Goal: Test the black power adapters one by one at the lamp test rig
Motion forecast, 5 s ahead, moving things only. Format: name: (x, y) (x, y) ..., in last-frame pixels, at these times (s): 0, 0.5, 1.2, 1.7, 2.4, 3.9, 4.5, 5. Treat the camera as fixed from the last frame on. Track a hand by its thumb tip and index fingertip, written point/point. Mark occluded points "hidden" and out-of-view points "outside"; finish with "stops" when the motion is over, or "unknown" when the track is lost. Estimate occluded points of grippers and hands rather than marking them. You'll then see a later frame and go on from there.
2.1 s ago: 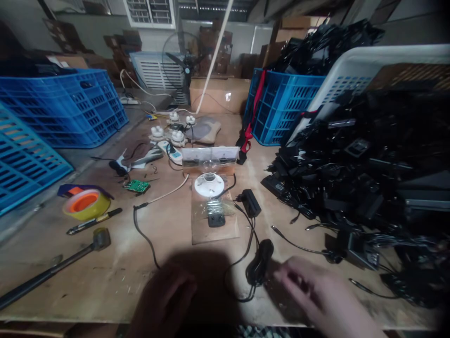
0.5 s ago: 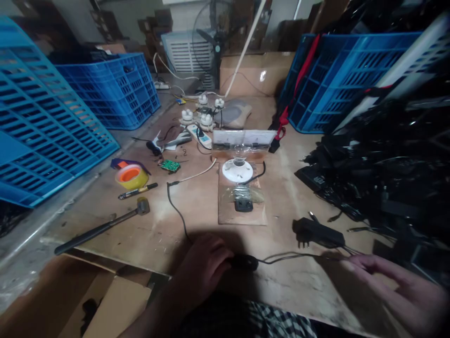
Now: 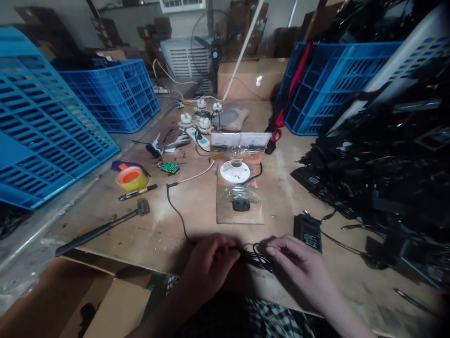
black power adapter with cord: (308, 232) (306, 234) (309, 234) (311, 235) (309, 235) (302, 232) (298, 234) (302, 241)
left hand: (238, 250)/(239, 250) (249, 246)/(244, 259) (236, 255)/(243, 251) (246, 266)/(251, 265) (244, 261)/(247, 267) (240, 261)/(246, 258) (232, 259)/(231, 250) (230, 262)/(230, 253)
right hand: (268, 248)/(267, 253) (256, 269)/(250, 244) (259, 254)/(256, 246) unknown

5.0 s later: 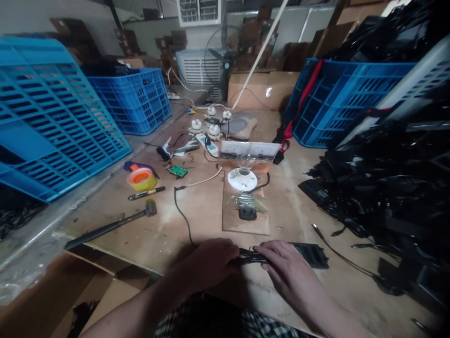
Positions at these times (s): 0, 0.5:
black power adapter with cord: (309, 255) (322, 258)
black test lead cable: (186, 221) (181, 213)
left hand: (233, 271)/(233, 262) (199, 255)/(206, 252)

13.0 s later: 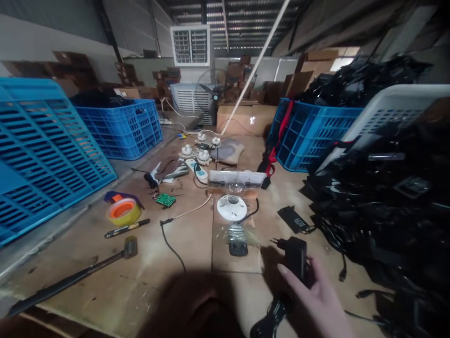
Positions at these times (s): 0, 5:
right hand: (276, 261)/(284, 246) (349, 224)/(370, 199)

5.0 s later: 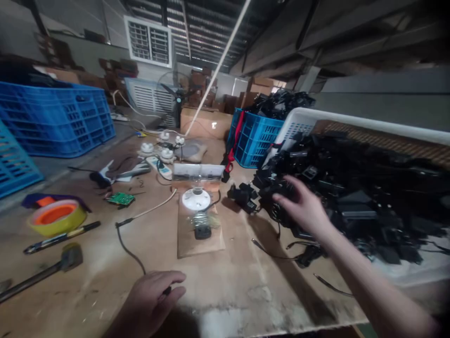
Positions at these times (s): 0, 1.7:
black power adapter with cord: (283, 194) (201, 232)
black test lead cable: (131, 254) (131, 266)
left hand: (181, 286)/(184, 281) (188, 303)/(186, 304)

